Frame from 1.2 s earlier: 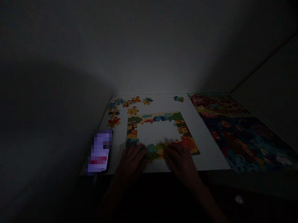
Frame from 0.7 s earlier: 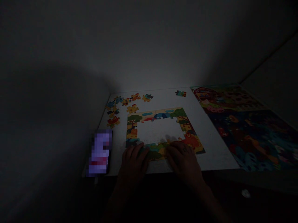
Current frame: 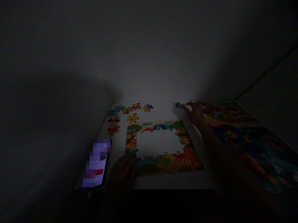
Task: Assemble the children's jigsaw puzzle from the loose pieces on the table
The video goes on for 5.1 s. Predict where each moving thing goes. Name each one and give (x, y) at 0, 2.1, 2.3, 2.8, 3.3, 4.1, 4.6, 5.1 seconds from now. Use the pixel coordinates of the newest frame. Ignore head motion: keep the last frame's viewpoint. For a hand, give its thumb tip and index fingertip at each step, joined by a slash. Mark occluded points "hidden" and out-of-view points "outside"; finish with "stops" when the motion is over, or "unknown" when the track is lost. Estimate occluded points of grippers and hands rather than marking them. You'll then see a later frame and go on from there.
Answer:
teal and green puzzle piece: (180, 105) hidden (181, 109) (130, 166) (130, 168) hidden hidden hidden
left hand: (132, 167)/(136, 158) (133, 166)/(136, 158) (131, 166)/(134, 157) (127, 178)/(125, 165) (131, 176)/(130, 167) (134, 171)/(134, 159) (135, 170)/(134, 157) (132, 165)/(129, 152)

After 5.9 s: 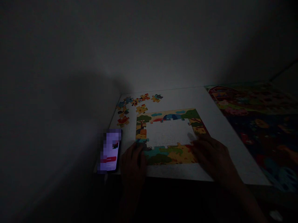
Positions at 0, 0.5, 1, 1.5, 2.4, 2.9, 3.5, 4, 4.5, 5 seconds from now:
blue, teal and yellow puzzle piece: (157, 98) (157, 98) (157, 98) (157, 98) (157, 98) (157, 98) (157, 97) (167, 107) (166, 118) (165, 118)
left hand: (141, 153)/(142, 146) (142, 150)/(140, 140) (151, 151)/(146, 137) (156, 151)/(150, 138) (155, 122)/(153, 114) (155, 122)/(153, 114) (153, 121)/(153, 115) (151, 121)/(154, 116) (143, 120)/(148, 115) (145, 122)/(149, 118)
right hand: (194, 149)/(193, 142) (195, 148)/(193, 142) (204, 151)/(199, 142) (209, 154)/(203, 145) (194, 121)/(197, 110) (190, 119)/(194, 108) (155, 100)/(162, 96) (171, 105)/(172, 102) (168, 114)/(167, 112) (168, 116)/(166, 113)

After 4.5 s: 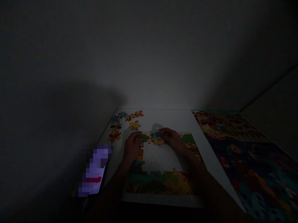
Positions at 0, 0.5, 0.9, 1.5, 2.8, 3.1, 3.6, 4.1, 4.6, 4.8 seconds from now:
blue, teal and yellow puzzle piece: (157, 137) (157, 137) (156, 138) (155, 137) (149, 147) (148, 149) (147, 148) (149, 147) (153, 142) (154, 142)
left hand: (136, 137)/(141, 132) (137, 139)/(141, 135) (136, 139)/(141, 134) (137, 138)/(141, 134) (136, 147)/(143, 141) (136, 153)/(143, 145) stops
right hand: (159, 134)/(158, 131) (160, 135)/(158, 132) (159, 136)/(159, 133) (160, 137)/(163, 134) (152, 147)/(151, 140) (151, 147)/(147, 141) (149, 145)/(147, 138) (150, 149)/(147, 138) (154, 142)/(154, 143) (154, 140)/(155, 142)

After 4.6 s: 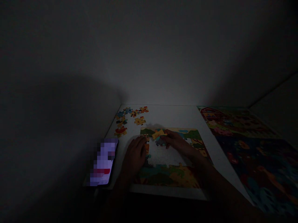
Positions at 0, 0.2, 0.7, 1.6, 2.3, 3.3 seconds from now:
blue, teal and yellow puzzle piece: (159, 136) (160, 137) (164, 133) (154, 157) (154, 155) (152, 156)
left hand: (143, 146)/(148, 139) (144, 146)/(148, 140) (141, 148)/(147, 140) (141, 149)/(148, 142) (140, 149)/(147, 142) (146, 159)/(148, 147)
right hand: (160, 137)/(160, 138) (160, 135)/(161, 137) (166, 133)/(166, 128) (156, 156)/(150, 151) (155, 152)/(153, 147) (155, 154)/(150, 151)

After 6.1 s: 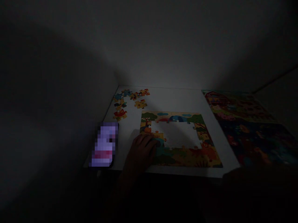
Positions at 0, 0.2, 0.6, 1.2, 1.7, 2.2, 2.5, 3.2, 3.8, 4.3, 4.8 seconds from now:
yellow puzzle piece: (141, 104) (141, 104) (140, 105) (167, 110) (174, 114) (173, 114) (172, 115) (166, 118) (157, 125) (158, 126) (169, 108)

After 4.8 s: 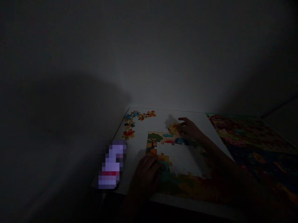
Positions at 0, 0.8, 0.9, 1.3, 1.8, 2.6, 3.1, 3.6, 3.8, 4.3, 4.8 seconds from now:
orange and red puzzle piece: (151, 113) (156, 117) (158, 118) (163, 152) (164, 151) (164, 152) (164, 153) (166, 150) stops
left hand: (156, 170)/(162, 166) (155, 170)/(162, 166) (156, 170)/(162, 166) (156, 169)/(162, 167) (156, 168)/(162, 167) (158, 168)/(164, 161) (159, 167)/(164, 160) (162, 151)/(166, 146) (163, 150)/(166, 147) (166, 152)/(163, 141) (160, 150)/(163, 142)
right hand: (177, 126)/(177, 121) (153, 121)/(157, 115) (156, 120)/(159, 116) (160, 143)/(161, 145) (161, 145)/(162, 144) (162, 147)/(160, 145) (163, 148)/(160, 145) (171, 136)/(168, 137) (179, 130)/(176, 128) stops

